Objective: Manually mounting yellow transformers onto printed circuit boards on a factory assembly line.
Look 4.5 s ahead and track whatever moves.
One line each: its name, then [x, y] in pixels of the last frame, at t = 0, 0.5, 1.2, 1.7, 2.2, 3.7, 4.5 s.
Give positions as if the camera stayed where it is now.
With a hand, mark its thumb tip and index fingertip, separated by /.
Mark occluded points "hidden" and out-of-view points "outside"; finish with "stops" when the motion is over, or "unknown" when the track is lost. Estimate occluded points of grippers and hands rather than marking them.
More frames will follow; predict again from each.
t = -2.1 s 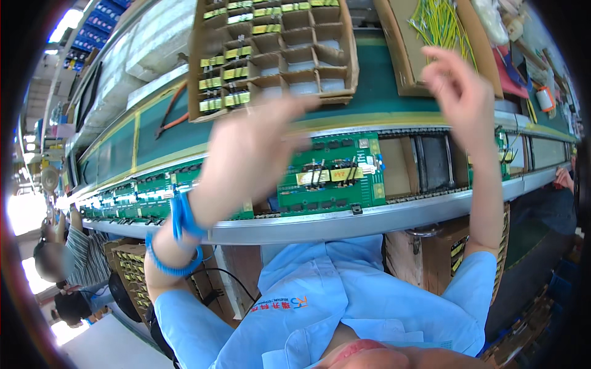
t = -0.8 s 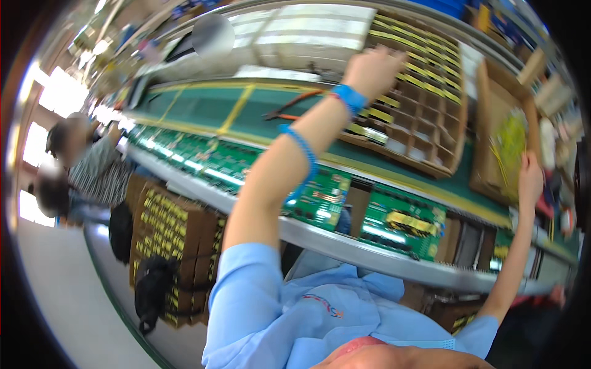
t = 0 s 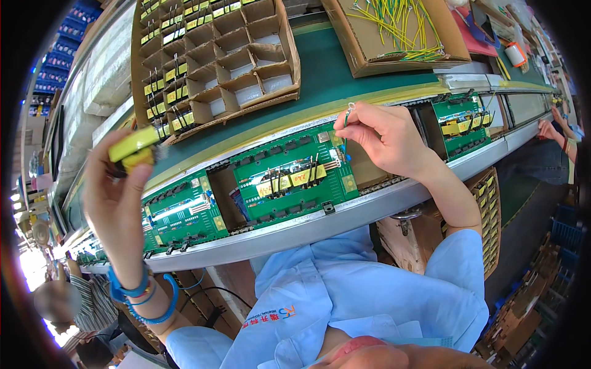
green circuit board: [294, 176] [294, 176] [294, 176] [294, 176] [294, 176] [294, 176] [338, 163]
yellow transformer: [135, 150] [195, 177] [225, 190] [231, 192] [250, 191] hidden [307, 175]
yellow-green wire with ring terminal: [346, 125] [341, 142] [324, 146] [324, 146] [324, 146] [324, 146] [380, 130]
left hand: [140, 163]/[121, 131] [201, 192]/[184, 163] [224, 202]/[220, 172] [228, 207]/[225, 177] [241, 207]/[243, 176] [255, 202]/[257, 177] [293, 207]/[309, 145]
right hand: [342, 131]/[343, 123] [341, 142]/[338, 135] [324, 187]/[304, 169] [325, 181]/[305, 170] [328, 181]/[302, 165] [327, 177]/[304, 158] [360, 218]/[341, 198]

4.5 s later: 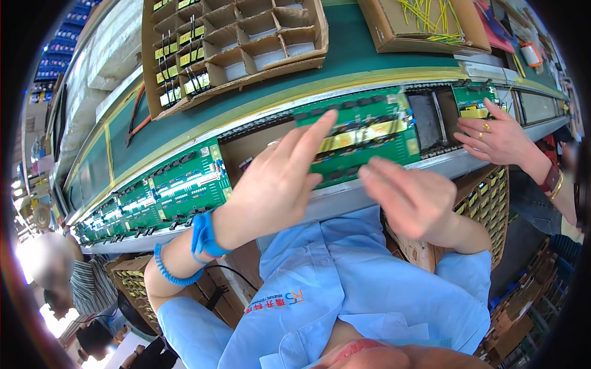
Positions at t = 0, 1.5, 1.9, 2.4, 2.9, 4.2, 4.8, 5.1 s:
green circuit board: [358, 136] hidden hidden hidden [502, 101] [502, 101] hidden hidden
green circuit board: [189, 183] [234, 170] [280, 155] [272, 158] stops
yellow transformer: hidden hidden hidden hidden hidden outside [163, 27] [229, 163]
left hand: [308, 179]/[332, 112] [250, 187]/[209, 154] [293, 160]/[259, 114] [208, 25]/[202, 16] [168, 7]/outside outside [158, 46]/[153, 29] [230, 178]/[221, 145]
right hand: [378, 194]/[361, 171] [446, 102]/[437, 89] outside outside outside outside outside outside

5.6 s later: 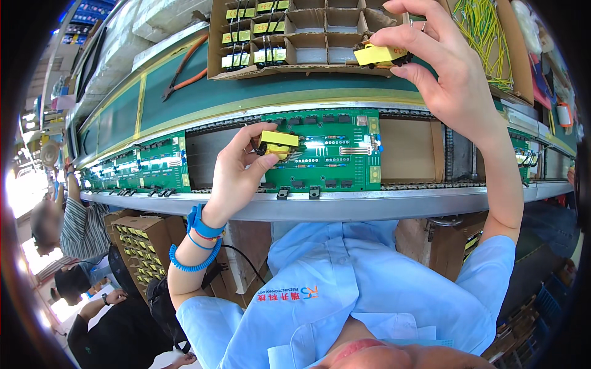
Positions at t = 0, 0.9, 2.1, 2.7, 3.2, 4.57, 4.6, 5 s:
yellow transformer: [279, 145] [307, 153] [324, 151] [322, 152] [321, 151] [317, 146] stops
yellow transformer: [380, 55] [371, 50] [368, 128] [348, 145] [341, 150] [350, 147] stops
left hand: [274, 158]/[273, 125] [292, 164]/[309, 134] [305, 166]/[311, 106] [303, 166]/[311, 101] [302, 165]/[316, 102] outside outside outside
right hand: [402, 71]/[381, 38] [390, 68]/[365, 31] [373, 142]/[363, 112] [361, 158]/[339, 132] [356, 161]/[336, 139] [469, 39]/[471, 37] stops

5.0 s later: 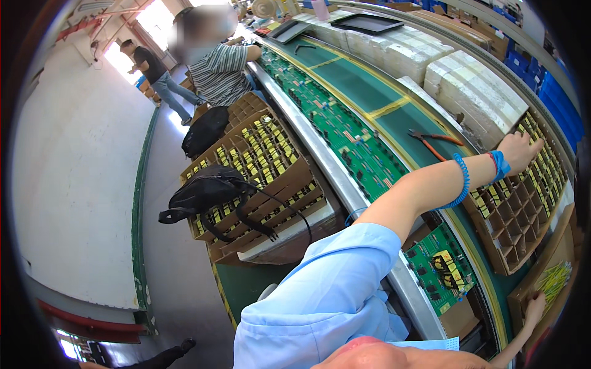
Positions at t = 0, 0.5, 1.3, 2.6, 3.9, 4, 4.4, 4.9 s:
yellow transformer: hidden [522, 162] [438, 252] [439, 255] [444, 269] [444, 267] [450, 275] [450, 275]
yellow-green wire with ring terminal: hidden hidden [511, 307] [506, 317] [496, 318] [492, 317] [488, 316] [476, 315]
left hand: [524, 162]/[531, 147] [513, 177]/[520, 153] [429, 255]/[445, 243] [429, 258]/[447, 248] [431, 271]/[452, 270] [430, 272]/[451, 270] [438, 278]/[464, 272] [447, 277]/[456, 274]

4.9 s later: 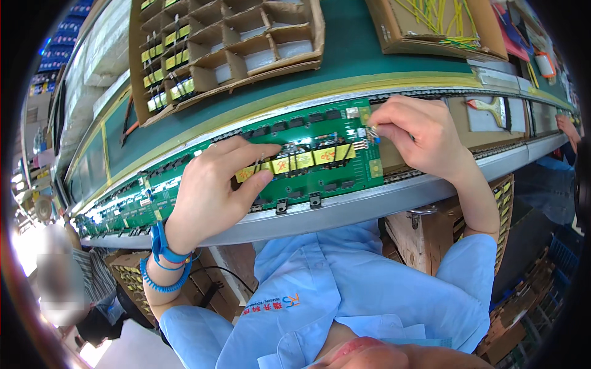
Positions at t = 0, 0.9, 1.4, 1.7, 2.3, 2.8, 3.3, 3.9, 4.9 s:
green circuit board: [312, 154] [353, 137] [499, 123] stops
green circuit board: [175, 187] [175, 187] [175, 187] [183, 190] [258, 169] [264, 172] stops
yellow transformer: [293, 162] [315, 171] [405, 307] [405, 307] hidden hidden hidden hidden hidden
yellow transformer: [333, 154] [361, 163] [482, 224] [482, 224] hidden hidden hidden hidden hidden
yellow transformer: [253, 172] [305, 147] [437, 122] [437, 122] hidden hidden hidden hidden hidden
yellow transformer: hidden hidden hidden hidden hidden outside hidden hidden [319, 129]
left hand: [266, 176]/[271, 154] [289, 175]/[295, 132] [302, 197]/[303, 153] [178, 198]/[154, 177] [263, 211]/[236, 167] outside outside outside [127, 278]/[86, 221]
right hand: [377, 130]/[379, 122] [345, 246]/[315, 232] [443, 182]/[429, 153] [470, 177]/[461, 146] [424, 56]/[419, 36] outside outside outside [332, 143]/[312, 110]

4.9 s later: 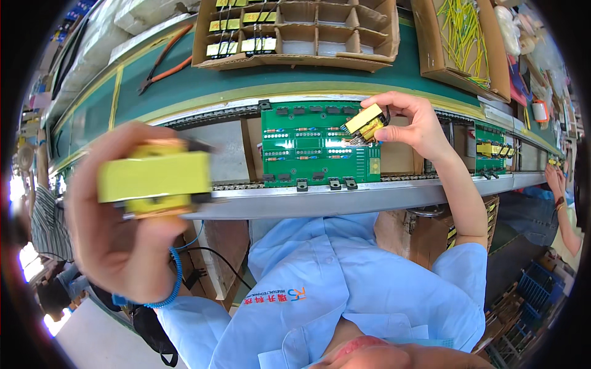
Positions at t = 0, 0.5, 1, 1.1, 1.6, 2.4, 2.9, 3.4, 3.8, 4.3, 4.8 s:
yellow transformer: [155, 179] [264, 142] [277, 139] [278, 139] [278, 142] [283, 137] [284, 135] [283, 137] [279, 135] [276, 138] [303, 142]
yellow transformer: [366, 123] [366, 126] [345, 140] [343, 139] [338, 141] [340, 143] [342, 138] [343, 143] [339, 144] [345, 144] [345, 144]
left hand: [164, 217]/[121, 124] [261, 161]/[257, 121] [277, 154]/[271, 121] [277, 153]/[272, 120] [277, 156]/[273, 124] [281, 152]/[276, 120] [284, 149]/[277, 118] [281, 153]/[277, 119] [279, 150]/[276, 114] [276, 154]/[271, 121] [289, 155]/[304, 124]
right hand: [374, 137]/[363, 105] [374, 142]/[363, 110] [358, 153]/[344, 127] [355, 152]/[340, 127] [355, 157]/[339, 134] [358, 156]/[338, 132] [354, 147]/[344, 128] [365, 156]/[343, 131] [357, 154]/[339, 130] [462, 74]/[469, 67] [468, 73]/[469, 72]

